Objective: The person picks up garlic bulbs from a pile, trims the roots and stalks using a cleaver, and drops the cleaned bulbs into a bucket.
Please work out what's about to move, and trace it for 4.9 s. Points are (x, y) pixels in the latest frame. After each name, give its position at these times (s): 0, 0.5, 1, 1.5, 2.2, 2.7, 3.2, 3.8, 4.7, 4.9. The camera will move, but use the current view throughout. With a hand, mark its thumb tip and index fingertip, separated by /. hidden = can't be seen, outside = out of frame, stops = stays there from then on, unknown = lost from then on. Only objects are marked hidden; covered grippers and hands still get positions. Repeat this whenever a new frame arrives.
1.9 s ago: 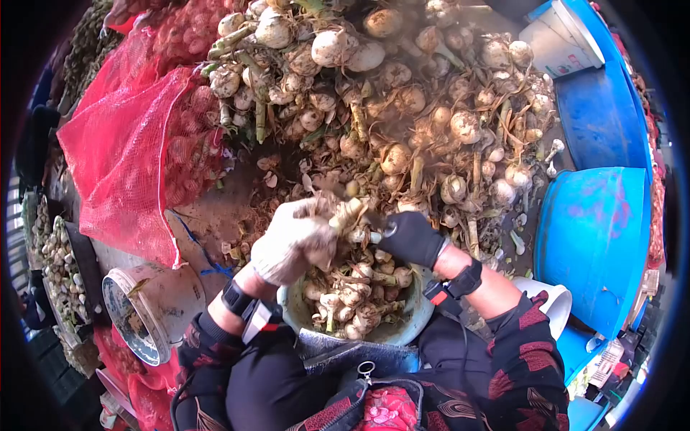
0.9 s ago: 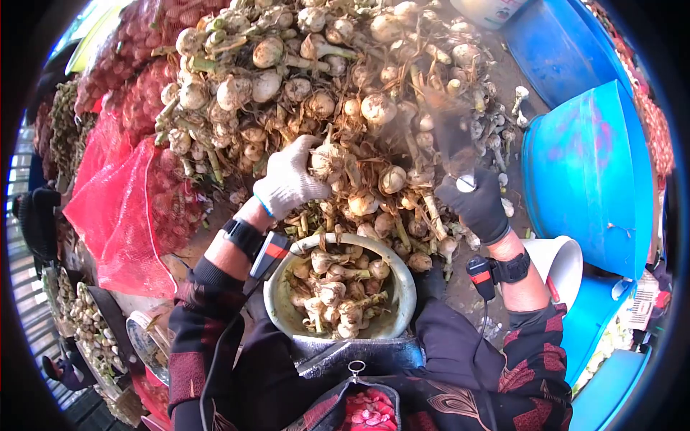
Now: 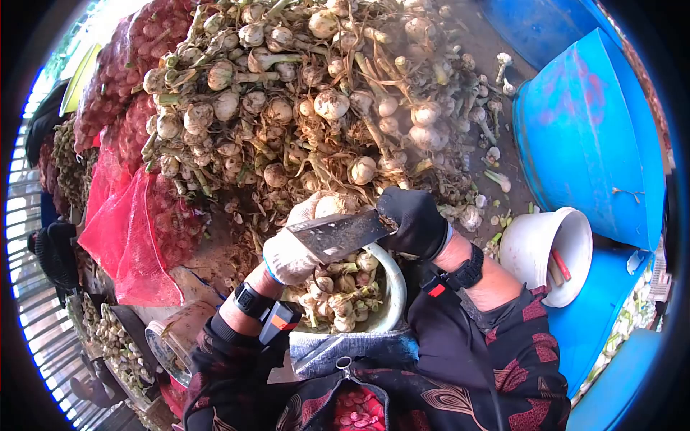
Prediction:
metal cleaver: (340, 235) (339, 238) (325, 213) (363, 185) (413, 122) (424, 172) (363, 248) (379, 234) (378, 207) (388, 198)
garlic bulb: (336, 208) (332, 212) (289, 156) (296, 187) (360, 274) stops
garlic bulb: (362, 169) (362, 169) (362, 169) (362, 169) (362, 169) (338, 191) (359, 214) (360, 240) (319, 217) (333, 292)
left hand: (350, 250)/(352, 204) (328, 264)/(332, 219) (253, 160)/(298, 144) (283, 189)/(310, 169) (335, 203)/(338, 179) (353, 219)/(348, 174) (358, 266)/(361, 231) (348, 275)/(363, 255) (300, 224)/(319, 201) (320, 255)/(336, 237)
right hand: (370, 229)/(381, 216) (379, 221)/(390, 207) (371, 239)/(379, 229) (380, 212)/(387, 207) (405, 178)/(409, 178) (471, 178)/(473, 170) (405, 247)/(419, 237) (406, 229)/(415, 225) (391, 236)/(396, 228) (402, 239)/(406, 231)

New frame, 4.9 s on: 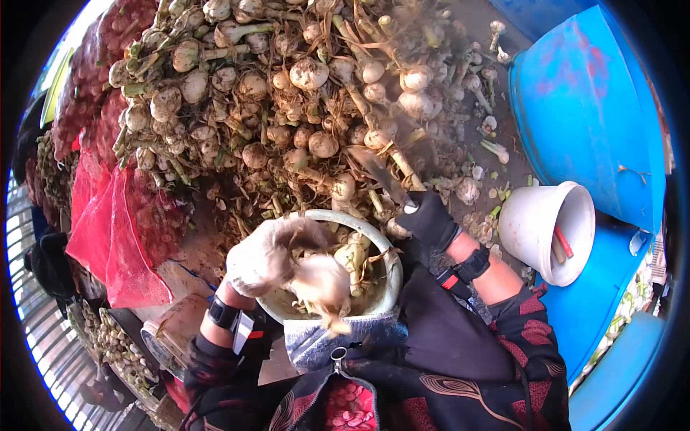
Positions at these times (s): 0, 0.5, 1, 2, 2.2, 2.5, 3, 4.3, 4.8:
metal cleaver: (377, 172) (384, 168) (337, 210) (374, 157) (364, 185) (377, 149) (369, 163) (355, 169) (343, 234)
garlic bulb: (321, 282) (374, 301) stops
garlic bulb: (343, 187) (347, 183) (333, 179) (290, 145) (288, 156) (316, 187) (363, 283) hidden hidden
garlic bulb: (322, 143) (322, 143) (322, 143) (322, 143) (322, 143) (322, 143) (322, 143) (363, 250) (345, 196)
left hand: (299, 245)/(320, 221) (341, 187)/(338, 168) (326, 227)/(326, 191) (269, 151)/(315, 140) (246, 157)/(298, 135) (298, 186)/(317, 166) (332, 171)/(304, 143) (357, 269)/(379, 214) (339, 228)/(340, 198)
right hand: (395, 217)/(399, 207) (401, 213)/(404, 201) (383, 209)/(397, 198) (407, 193)/(417, 192) (386, 215)/(395, 211) (388, 196)/(394, 190) (385, 208)/(388, 198) (390, 190)/(399, 184) (388, 228)/(396, 211)

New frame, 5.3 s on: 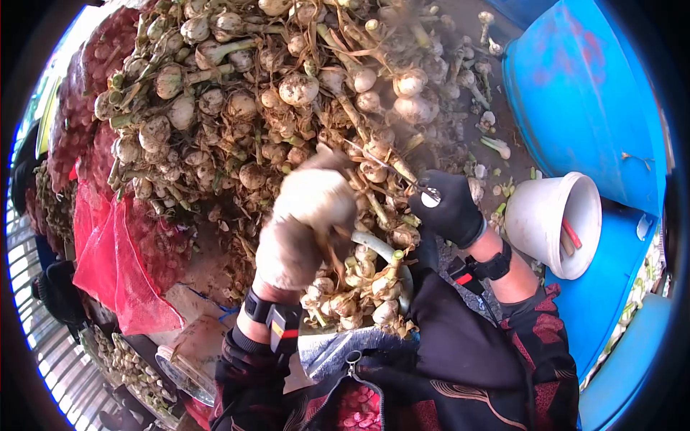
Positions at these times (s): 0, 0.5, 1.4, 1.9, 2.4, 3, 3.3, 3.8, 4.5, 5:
metal cleaver: (379, 164) (360, 170) (359, 179) (316, 233) (355, 189) (348, 179) (349, 185) (351, 190) (291, 254) (342, 184)
garlic bulb: (320, 198) (307, 202) (366, 260) stops
garlic bulb: (302, 178) (302, 178) (305, 178) (320, 201) (341, 263) (296, 205) (302, 215) (334, 256) hidden hidden
garlic bulb: (251, 176) (251, 176) (251, 176) (251, 176) (251, 176) (251, 176) (251, 176) (253, 176) (293, 210) (344, 295)
left hand: (316, 240)/(348, 185) (296, 213)/(306, 187) (307, 191)/(287, 171) (329, 239)/(317, 193) (330, 268)/(333, 230) (277, 200)/(290, 195) (292, 223)/(309, 210) (271, 187)/(245, 177) (305, 242)/(284, 202) (341, 310)/(355, 256)
right hand: (415, 201)/(425, 199) (388, 212)/(394, 203) (389, 224)/(393, 214) (367, 224)/(379, 213) (395, 206)/(402, 200) (382, 216)/(388, 214) (382, 225)/(387, 220) (382, 223)/(385, 210) (346, 233)/(349, 220) (381, 199)/(386, 191)

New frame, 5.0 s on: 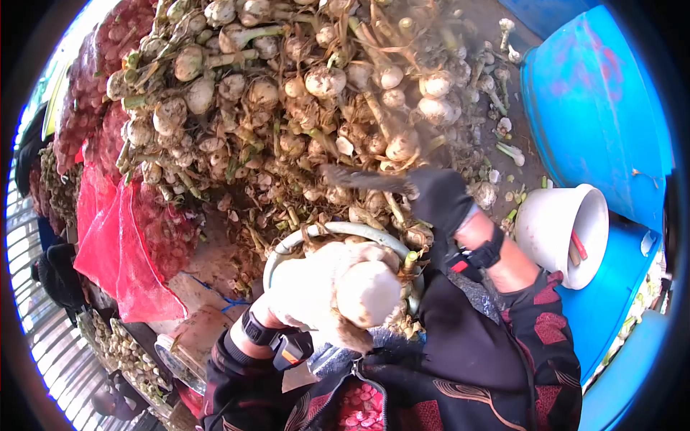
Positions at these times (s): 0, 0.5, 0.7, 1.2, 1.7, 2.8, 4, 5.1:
metal cleaver: (364, 180) (365, 212) (363, 174) (381, 167) (371, 177) (342, 235) (362, 188) (374, 165)
garlic bulb: (368, 293) (297, 184) (311, 200) (355, 286) stops
garlic bulb: hidden hidden hidden hidden hidden (334, 213) (323, 204) (330, 248)
left hand: (366, 309)/(382, 254) (266, 192)/(298, 168) (299, 206)/(313, 187) (305, 218)/(303, 196) (296, 189)/(285, 180) (342, 245)/(341, 217) (339, 218)/(341, 203) (298, 193)/(285, 173)
right hand: (403, 197)/(408, 190) (387, 230)/(393, 226) (394, 213)/(403, 213) (402, 211)/(406, 196) (399, 214)/(405, 203) (377, 225)/(385, 213) (393, 217)/(400, 211) (395, 213)/(404, 203)

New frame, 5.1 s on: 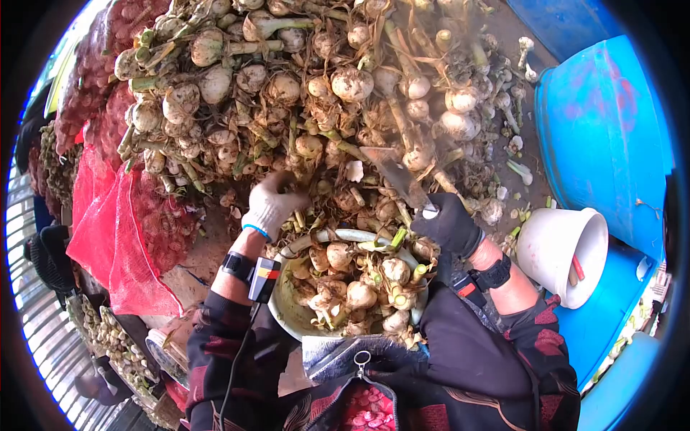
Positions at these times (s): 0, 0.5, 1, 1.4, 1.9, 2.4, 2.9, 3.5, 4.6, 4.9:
metal cleaver: (394, 175) (386, 176) (378, 178) (328, 235) (349, 241) (391, 169) (369, 188) (393, 190) (354, 219) (344, 229)
garlic bulb: (308, 145) (310, 160) (309, 180) (315, 188) (344, 205) (344, 219) (310, 196) (360, 270) stops
garlic bulb: hidden hidden hidden hidden hidden hidden hidden hidden (328, 175) (352, 190)
left hand: (310, 197)/(296, 174) (323, 152)/(312, 147) (328, 188)/(308, 162) (304, 215)/(311, 194) (340, 254)/(351, 231) (339, 269)/(351, 204) (308, 202)/(320, 178) (312, 217)/(313, 207) (341, 192)/(316, 152) (337, 243)/(339, 218)
right hand: (410, 226)/(420, 216) (404, 224)/(412, 215) (402, 224)/(411, 217) (384, 231)/(398, 221) (395, 230)/(403, 221) (422, 207)/(429, 203) (406, 224)/(416, 223) (415, 233)/(416, 216) (404, 222)/(413, 212) (406, 220)/(415, 211)

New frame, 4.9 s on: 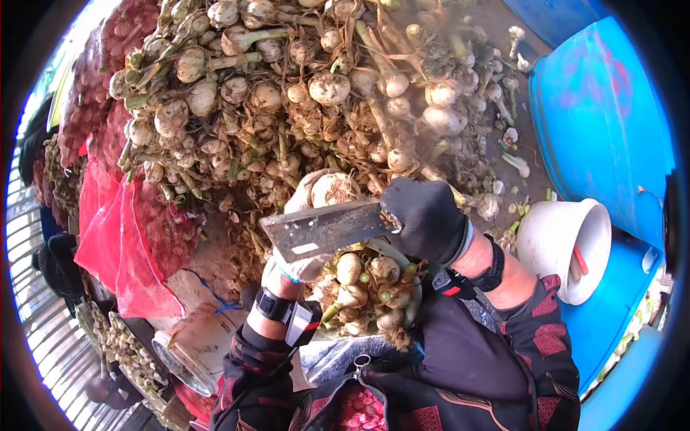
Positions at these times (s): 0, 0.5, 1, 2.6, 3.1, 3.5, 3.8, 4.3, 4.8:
metal cleaver: (321, 230) (348, 177) (351, 205) (331, 218) (337, 234) (349, 236) (345, 246) (334, 210) (365, 165)
garlic bulb: (334, 191) (342, 258) (284, 178) hidden hidden hidden hidden hidden hidden
garlic bulb: hidden hidden hidden (328, 195) (335, 209) (338, 205) (341, 216) (270, 167) (299, 207)
left hand: (323, 243)/(321, 219) (330, 256)/(329, 227) (251, 186)/(283, 161) (338, 233)/(325, 184) (340, 256)/(342, 229) (351, 247)/(348, 189) (337, 260)/(333, 220) (230, 177)/(286, 154) (294, 221)/(297, 199)
right hand: (383, 218)/(391, 209) (397, 214)/(404, 207) (382, 232)/(394, 230) (377, 227)/(381, 214) (376, 224)/(387, 215) (391, 227)/(402, 219) (383, 239)/(395, 230) (391, 224)/(401, 223) (380, 214)/(389, 211)

